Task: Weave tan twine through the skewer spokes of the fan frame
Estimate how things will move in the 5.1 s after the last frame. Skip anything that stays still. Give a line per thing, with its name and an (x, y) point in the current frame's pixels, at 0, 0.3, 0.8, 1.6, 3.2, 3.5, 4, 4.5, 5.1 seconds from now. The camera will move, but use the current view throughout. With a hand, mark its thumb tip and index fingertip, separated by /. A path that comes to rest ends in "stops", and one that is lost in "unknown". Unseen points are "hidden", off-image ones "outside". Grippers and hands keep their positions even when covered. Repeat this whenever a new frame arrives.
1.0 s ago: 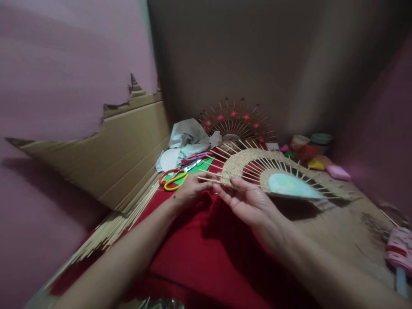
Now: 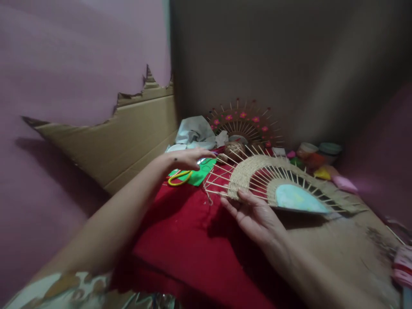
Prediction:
woven skewer fan frame with blue center: (280, 180) (285, 182) (282, 186) (284, 186) (277, 186) (274, 184) (273, 185) (272, 184) (270, 182)
tan twine strand: (207, 182) (209, 195) (215, 181) hidden (222, 186) (219, 187) (214, 188) (214, 185) (214, 183)
left hand: (200, 167)/(214, 159) (209, 191)/(222, 185) (223, 192)/(221, 193) unknown
right hand: (237, 192)/(243, 190) (239, 195)/(243, 192) (238, 200)/(240, 200) (236, 202)/(236, 201) (235, 209)/(231, 206) (234, 208)/(231, 207) (233, 210)/(228, 209) (232, 212)/(225, 211) (230, 213)/(220, 208)

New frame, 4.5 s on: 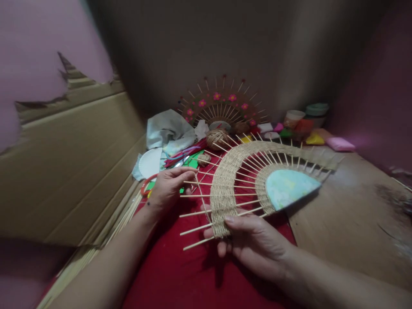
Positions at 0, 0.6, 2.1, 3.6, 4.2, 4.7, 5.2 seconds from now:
woven skewer fan frame with blue center: (265, 172) (262, 169) (271, 173) (263, 179) (254, 188) (255, 189) (253, 185)
tan twine strand: (200, 189) (200, 186) (203, 175) (212, 165) (214, 163) (213, 166) (217, 160)
left hand: (196, 174)/(198, 173) (200, 179)/(203, 180) (211, 163)/(208, 162) (215, 159)/(216, 162) (213, 159)/(215, 162) (212, 160)/(215, 162) unknown
right hand: (224, 221)/(216, 223) (223, 224)/(209, 221) (227, 242)/(201, 231) unknown

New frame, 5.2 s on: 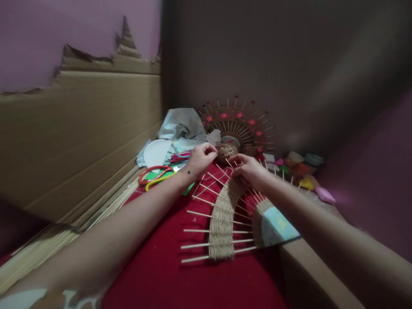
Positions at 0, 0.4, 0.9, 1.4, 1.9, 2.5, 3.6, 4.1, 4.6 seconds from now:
woven skewer fan frame with blue center: (257, 209) (257, 206) (255, 205) (257, 208) (259, 212) (262, 209) (265, 216) (264, 214) (247, 228)
tan twine strand: (228, 174) (232, 170) (230, 168) (229, 169) (220, 160) (232, 160) (224, 161) (246, 169) (238, 176)
right hand: (233, 175)/(228, 162) (235, 172)/(230, 162) (233, 174)/(224, 165) (230, 172)/(224, 172) (220, 165)/(218, 165) (233, 158)/(232, 161) (229, 162)/(230, 161) (249, 170)/(246, 171) (244, 184)/(244, 188)

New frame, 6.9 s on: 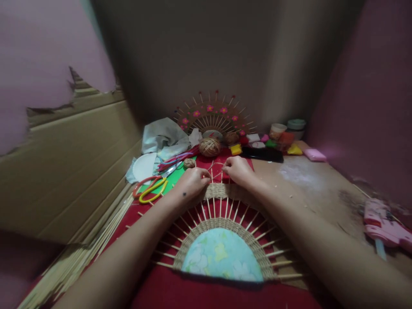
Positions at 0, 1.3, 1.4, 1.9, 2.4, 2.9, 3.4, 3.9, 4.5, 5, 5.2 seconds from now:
tan twine strand: (220, 164) (222, 172) (224, 173) (230, 166) (235, 162) (239, 159) (238, 160) (239, 162) (241, 166) (248, 168) (250, 168)
left hand: (210, 179)/(212, 181) (211, 182)/(211, 186) (211, 183)/(211, 187) (207, 185)/(211, 188) (222, 181)/(226, 177) (230, 182)/(227, 186) (228, 180)/(226, 184) (227, 182)/(227, 183) (229, 183)/(228, 186) (228, 184)/(229, 186) (233, 180)/(234, 177)
right hand: (223, 169)/(224, 171) (232, 178)/(232, 178) (232, 182)/(234, 181) (233, 176)/(237, 178) (237, 169)/(240, 173) (244, 165)/(244, 168) (243, 166)/(243, 167) (246, 170)/(247, 170) (246, 177)/(250, 175) (254, 176)/(258, 178) (256, 175)/(256, 177)

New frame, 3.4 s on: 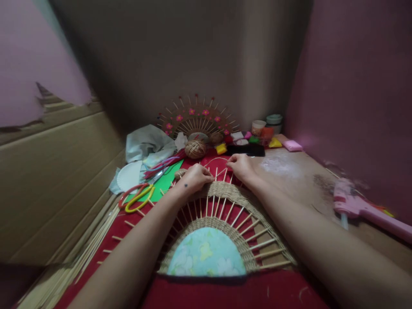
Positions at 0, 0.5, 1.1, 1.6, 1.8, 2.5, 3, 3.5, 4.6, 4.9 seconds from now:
tan twine strand: (222, 159) (221, 161) (221, 164) (229, 165) (230, 165) (242, 160) (244, 169) (244, 174) (237, 165) (236, 167)
left hand: (213, 180)/(212, 183) (213, 181)/(213, 183) (214, 182)/(214, 185) (212, 183)/(214, 185) (216, 178)/(219, 176) (228, 180)/(229, 180) (227, 179)/(228, 179) (226, 179)/(227, 179) (223, 181)/(226, 182) (232, 176)/(232, 174)
right hand: (227, 164)/(227, 165) (229, 168)/(229, 167) (227, 174)/(229, 172) (235, 172)/(238, 173) (237, 171)/(237, 173) (250, 162)/(249, 167) (250, 165)/(249, 168) (252, 173)/(252, 172) (246, 163)/(244, 155) (243, 165)/(238, 156)

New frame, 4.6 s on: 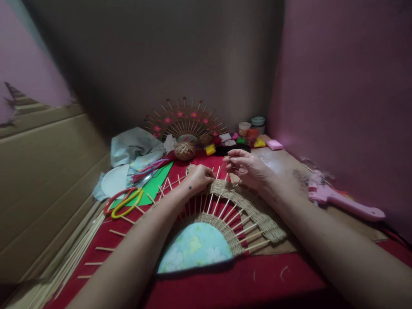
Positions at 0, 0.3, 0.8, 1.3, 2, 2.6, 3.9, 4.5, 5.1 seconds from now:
tan twine strand: (224, 164) (223, 166) (226, 164) (226, 149) (245, 151) (240, 173) (249, 173) (252, 177) (260, 182)
small tan twine ball: (191, 170) (191, 170) (191, 170) (192, 170) (233, 153) (237, 153) stops
left hand: (213, 180)/(215, 181) (221, 175)/(221, 173) (229, 182)/(228, 179) (231, 183)/(232, 176) (230, 186)/(232, 179) (232, 185)/(232, 178) (226, 179)/(228, 173) (241, 185)/(244, 181) (245, 191)/(250, 190)
right hand: (232, 162)/(230, 155) (229, 163)/(225, 155) (232, 162)/(227, 154) (224, 138)/(223, 131) (245, 121)/(244, 116) (247, 178)/(244, 180) (261, 192)/(255, 197) (266, 194)/(260, 197) (278, 200)/(272, 206)

